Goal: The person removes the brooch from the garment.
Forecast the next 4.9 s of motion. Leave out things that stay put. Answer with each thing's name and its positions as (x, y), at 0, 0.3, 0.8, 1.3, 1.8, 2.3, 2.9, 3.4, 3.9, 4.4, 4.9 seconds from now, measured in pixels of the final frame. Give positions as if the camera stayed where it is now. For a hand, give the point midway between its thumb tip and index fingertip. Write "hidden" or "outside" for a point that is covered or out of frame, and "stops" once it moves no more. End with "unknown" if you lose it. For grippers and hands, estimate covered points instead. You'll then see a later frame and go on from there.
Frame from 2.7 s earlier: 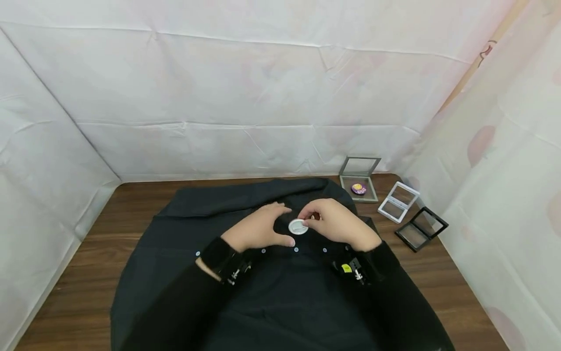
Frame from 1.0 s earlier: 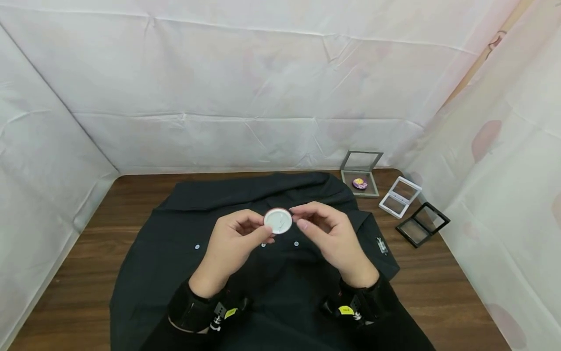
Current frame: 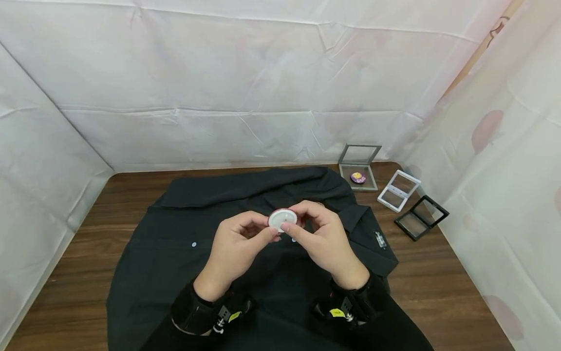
round red and yellow pin badge with white back: (282, 220) (285, 222) (286, 222) (284, 221) (283, 221) (283, 221) (281, 222) (290, 226) (291, 227) (292, 235) (297, 239)
left hand: (275, 231) (278, 232) (278, 232) (275, 230) (275, 230) (275, 230) (272, 230) (282, 234) (282, 233) (285, 233) (288, 236)
right hand: (283, 223) (285, 223) (286, 223) (283, 221) (283, 222) (283, 223) (295, 218) (300, 230) (294, 229) (291, 238) (290, 243)

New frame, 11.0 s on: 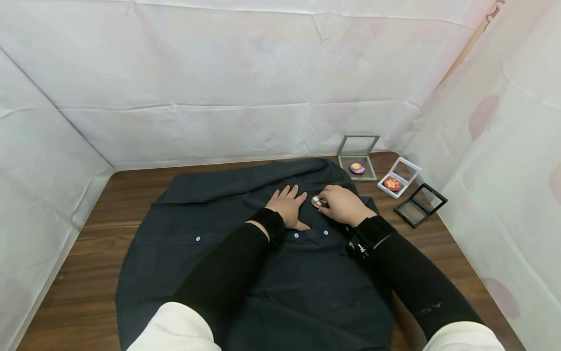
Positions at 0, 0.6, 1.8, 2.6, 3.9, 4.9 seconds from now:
right hand: (318, 206) (317, 198) (318, 191) (317, 196) (313, 210) (313, 211)

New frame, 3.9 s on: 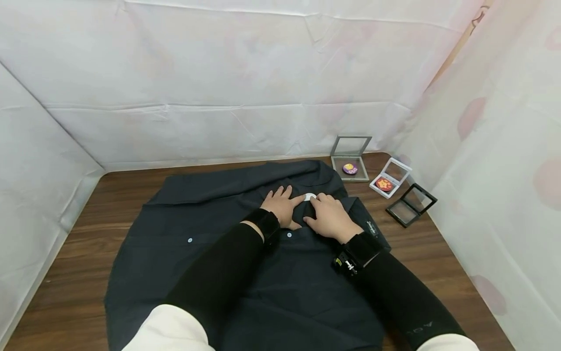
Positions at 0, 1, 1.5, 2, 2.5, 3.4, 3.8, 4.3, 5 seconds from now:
right hand: (306, 210) (306, 211) (308, 213) (308, 213) (314, 193) (315, 196) (314, 195) (308, 191) (310, 190)

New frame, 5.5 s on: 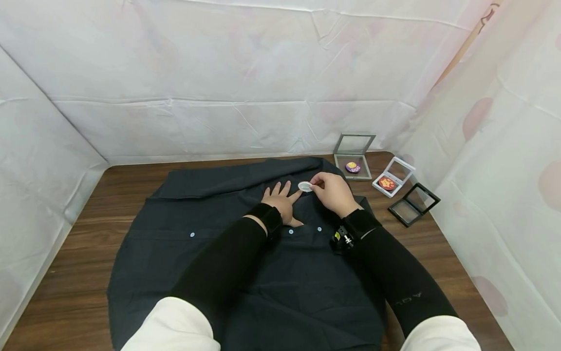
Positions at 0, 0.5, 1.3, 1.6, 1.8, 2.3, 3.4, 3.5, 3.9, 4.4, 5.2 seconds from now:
round black, white and red pin badge with white back: (306, 186) (305, 188) (284, 210) (280, 211) (279, 209) (275, 205) (283, 208) stops
left hand: (302, 207) (302, 206) (281, 214) (276, 215) (273, 213) (268, 208) stops
right hand: (310, 187) (310, 187) (290, 208) (288, 210) (287, 206) (277, 211) stops

